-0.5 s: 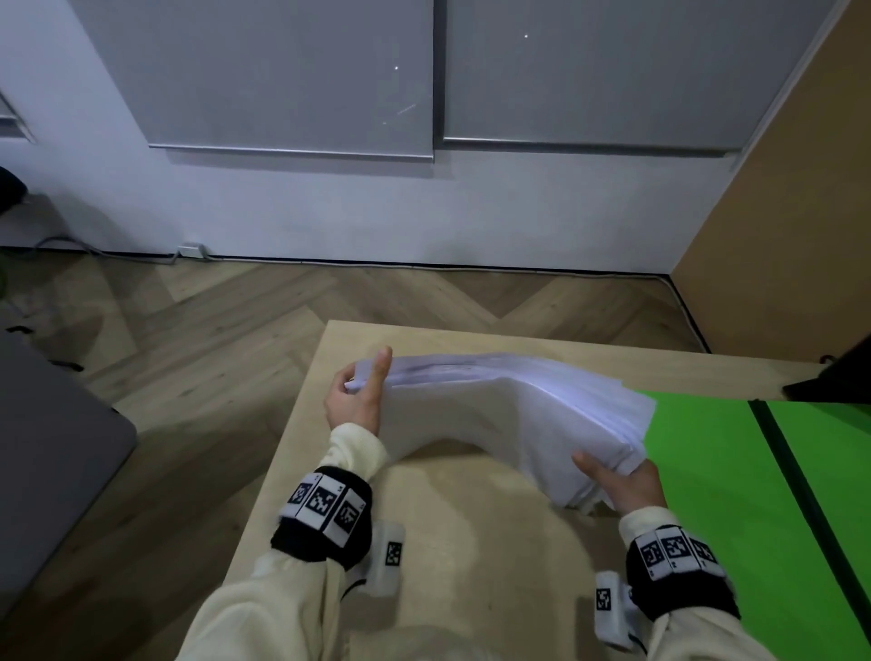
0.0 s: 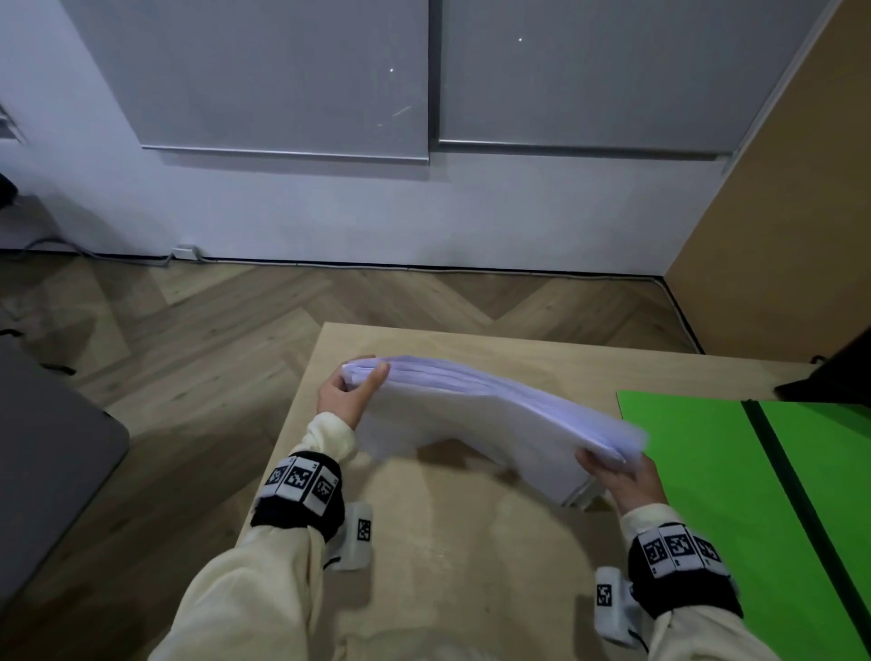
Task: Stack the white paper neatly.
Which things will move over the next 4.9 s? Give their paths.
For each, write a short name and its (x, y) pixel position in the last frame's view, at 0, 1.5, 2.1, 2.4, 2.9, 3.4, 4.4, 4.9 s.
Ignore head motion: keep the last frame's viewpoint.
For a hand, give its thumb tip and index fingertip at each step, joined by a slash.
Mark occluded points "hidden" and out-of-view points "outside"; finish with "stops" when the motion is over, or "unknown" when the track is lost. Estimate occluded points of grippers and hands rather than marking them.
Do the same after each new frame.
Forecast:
stack of white paper: (493, 423) (488, 436) (488, 436) (490, 401) (490, 417) (495, 391) (496, 418) (496, 404)
left hand: (390, 364)/(380, 368) (400, 439)/(402, 400) (491, 391)/(488, 373) (434, 360)/(428, 356) (448, 397)/(443, 368) (449, 341)/(425, 325) (447, 380)/(445, 357) (446, 400)/(445, 382)
right hand: (570, 453)/(586, 438) (579, 473)/(579, 442) (538, 372)/(541, 358) (606, 373)/(596, 353) (544, 407)/(552, 375) (594, 333)/(555, 348) (543, 385)/(552, 372) (535, 400)/(567, 390)

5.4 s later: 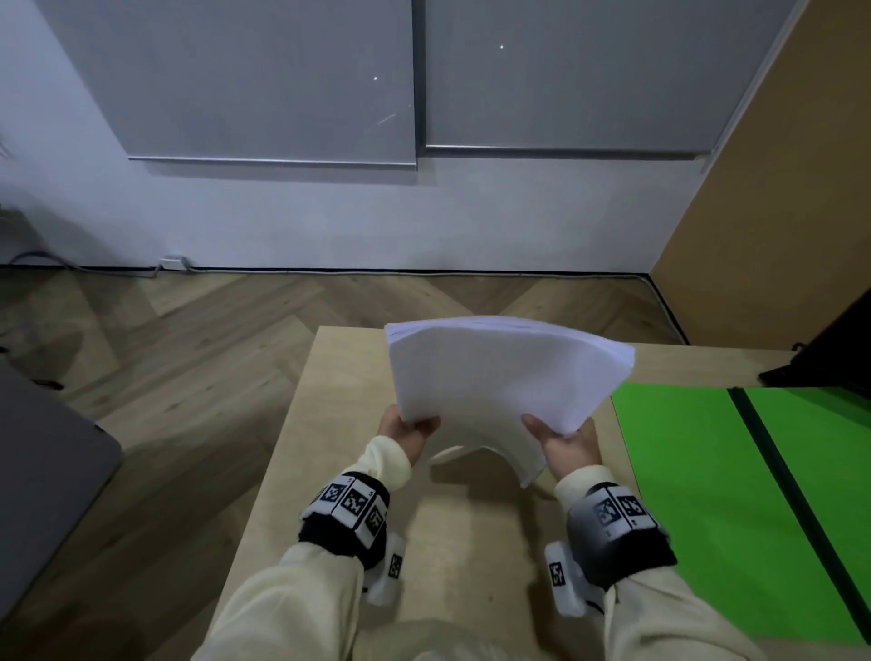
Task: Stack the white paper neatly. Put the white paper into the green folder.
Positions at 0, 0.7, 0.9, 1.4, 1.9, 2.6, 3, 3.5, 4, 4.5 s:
stack of white paper: (493, 386) (483, 442) (498, 463) (655, 494) (792, 523) (764, 483) (657, 483) (635, 481) (638, 483) (770, 515)
green folder with black spine: (792, 488) (792, 488) (792, 488) (792, 488) (846, 498) (743, 485) (680, 484) (656, 476) (698, 483) (759, 490)
left hand: (432, 426)/(426, 419) (437, 411)/(435, 425) (453, 430)/(453, 436) (524, 496)/(534, 492) (661, 501)/(632, 486) (585, 430)/(550, 421) (530, 426)/(491, 415) (526, 424)/(516, 426) (595, 429)/(571, 415) (727, 463)/(695, 433)
right hand: (527, 422)/(548, 410) (519, 458)/(534, 450) (531, 467)/(555, 467) (707, 505)/(720, 507) (868, 542)/outside (834, 491)/(838, 489) (711, 475)/(727, 470) (687, 484)/(700, 478) (709, 473)/(717, 470) (713, 450)/(698, 468)

